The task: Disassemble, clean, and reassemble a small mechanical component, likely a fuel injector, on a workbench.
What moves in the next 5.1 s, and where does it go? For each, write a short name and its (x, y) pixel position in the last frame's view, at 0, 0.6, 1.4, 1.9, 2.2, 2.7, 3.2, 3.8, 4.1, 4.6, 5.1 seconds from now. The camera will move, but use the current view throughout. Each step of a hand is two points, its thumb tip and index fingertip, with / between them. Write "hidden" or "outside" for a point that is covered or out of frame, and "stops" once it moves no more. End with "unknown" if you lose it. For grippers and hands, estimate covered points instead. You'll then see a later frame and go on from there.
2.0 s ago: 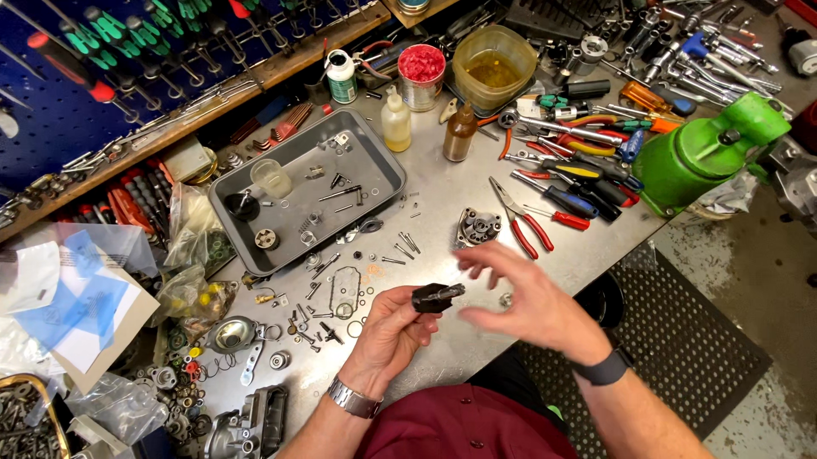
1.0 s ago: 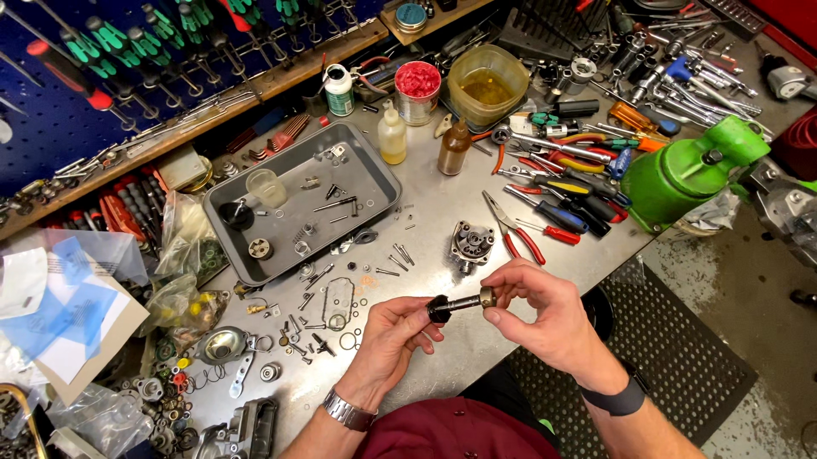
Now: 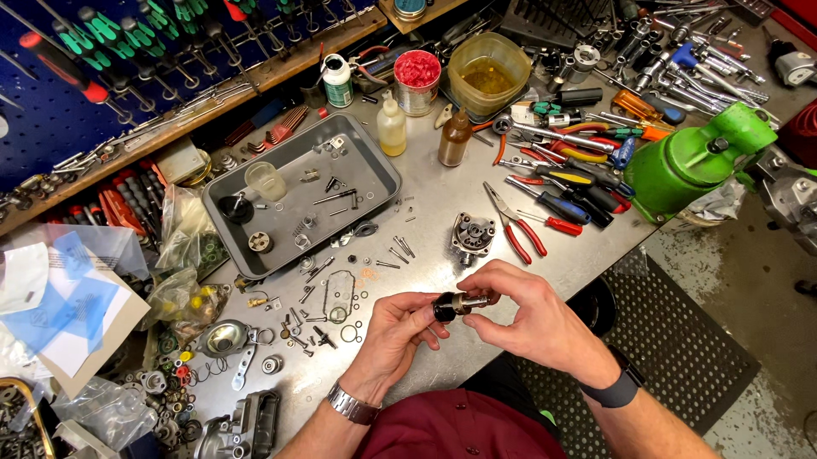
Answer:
steel plunger shaft with black plate: (462, 303) (464, 305) (465, 307) (467, 311) (469, 312) (474, 313) (497, 315) (645, 337) (752, 327) outside outside
small round metal collar: (461, 303) (461, 306) (459, 309) (459, 311) (457, 311) (460, 315) (482, 316) (630, 330) (734, 314) outside outside
left hand: (434, 310)/(441, 300) (436, 312)/(444, 300) (438, 313)/(446, 302) (441, 316)/(448, 303) (442, 317)/(449, 303) (448, 319)/(452, 306) (467, 320)/(474, 307) (643, 348)/(631, 314) (729, 331)/(718, 306) outside outside
right hand: (468, 318)/(458, 292) (468, 317)/(461, 298) (465, 318)/(458, 301) (459, 321)/(469, 312) (459, 322)/(465, 311) (461, 325)/(468, 312) (511, 329)/(509, 312) (662, 355)/(662, 345) (777, 344)/(789, 333) outside outside

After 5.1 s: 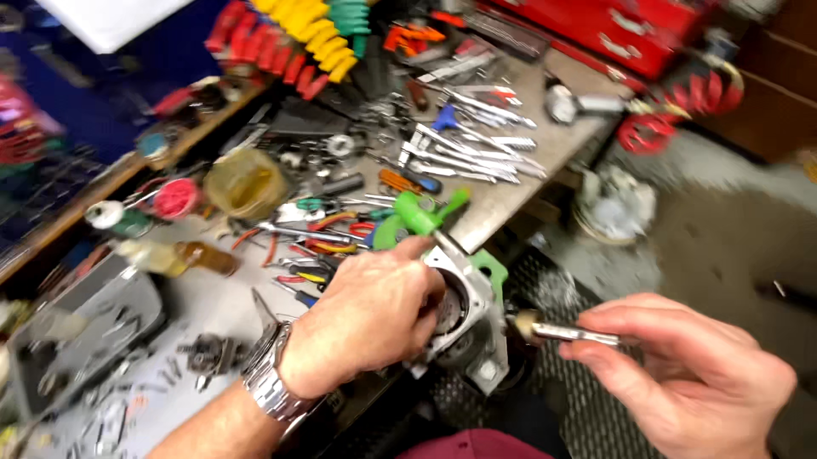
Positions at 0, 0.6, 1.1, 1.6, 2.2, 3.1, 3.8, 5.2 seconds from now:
steel plunger shaft with black plate: (559, 331) (566, 269) (555, 244) (542, 226) (524, 239) (509, 242) (460, 280) (438, 300)
small round metal collar: (527, 326) (546, 281) (535, 259) (518, 241) (502, 250) (490, 255) (451, 290) (432, 308)
left hand: (429, 309)/(411, 311) (412, 300)/(422, 291) (446, 304)/(450, 303) (500, 267)/(484, 273) (509, 281)/(477, 269) (503, 300)/(464, 278) (386, 340)/(387, 332) (382, 344)/(393, 332)
right hand: (570, 345)/(592, 320) (583, 274)/(575, 251) (570, 243)/(558, 226) (560, 221)/(548, 206) (540, 234)/(533, 218) (526, 235)/(519, 216) (477, 273)/(468, 260) (446, 312)/(451, 292)

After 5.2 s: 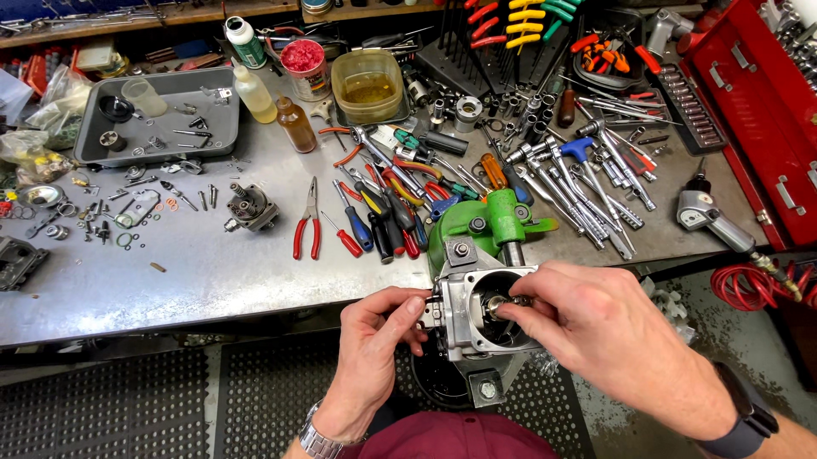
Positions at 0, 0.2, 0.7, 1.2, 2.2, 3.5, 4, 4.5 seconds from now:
left hand: (419, 301)/(430, 297) (419, 301)/(430, 296) (441, 326)/(458, 279) (476, 365)/(527, 310) (474, 361)/(513, 310) (429, 372)/(454, 276) (289, 292)/(355, 278) outside
right hand: (502, 317)/(516, 304) (495, 320)/(512, 301) (504, 334)/(505, 290) (506, 320)/(523, 314) (508, 323)/(524, 317) (567, 308)/(550, 271) unknown

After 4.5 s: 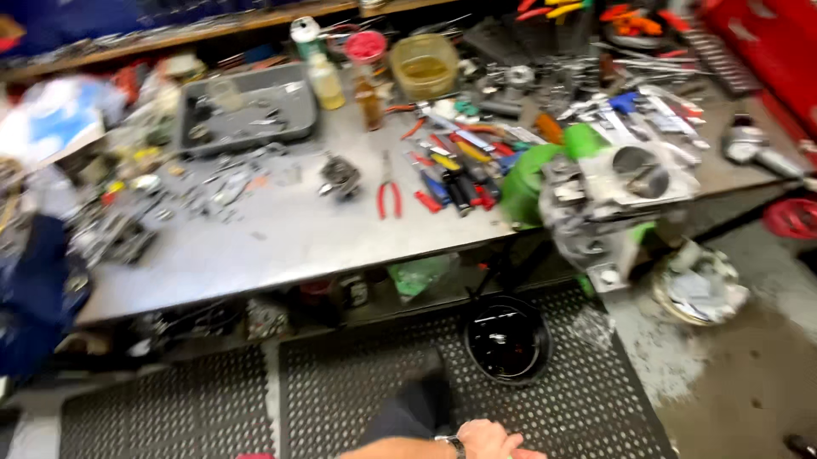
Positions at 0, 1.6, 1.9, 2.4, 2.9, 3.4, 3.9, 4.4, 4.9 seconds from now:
small coil spring with guide pin: hidden (420, 99) (657, 93) hidden hidden hidden hidden hidden hidden
small coil spring with guide pin: hidden (544, 249) (720, 204) (666, 220) (673, 219) (668, 217) hidden hidden hidden
left hand: (521, 444)/(512, 445) (404, 95)/(411, 86) (623, 101)/(639, 88) (646, 159)/(647, 157) (641, 161)/(639, 161) (642, 170)/(628, 162) (637, 171)/(625, 164) (641, 162)/(638, 170) (631, 161)/(679, 162)
right hand: (576, 440)/(573, 443) (540, 255)/(544, 235) (716, 224)/(728, 206) (662, 228)/(681, 235) (661, 225)/(698, 238) (659, 223)/(699, 240) (645, 230)/(686, 243) (656, 223)/(692, 244) (651, 222)/(685, 239)

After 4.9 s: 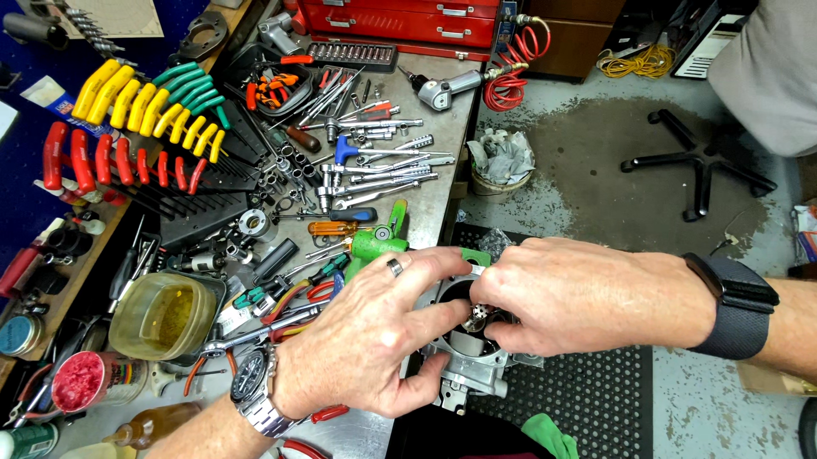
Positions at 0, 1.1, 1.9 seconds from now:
left hand: (438, 356)/(464, 310) (459, 385)/(483, 317) outside
right hand: (494, 330)/(526, 317) (496, 334)/(517, 321) (528, 438)/(534, 421)

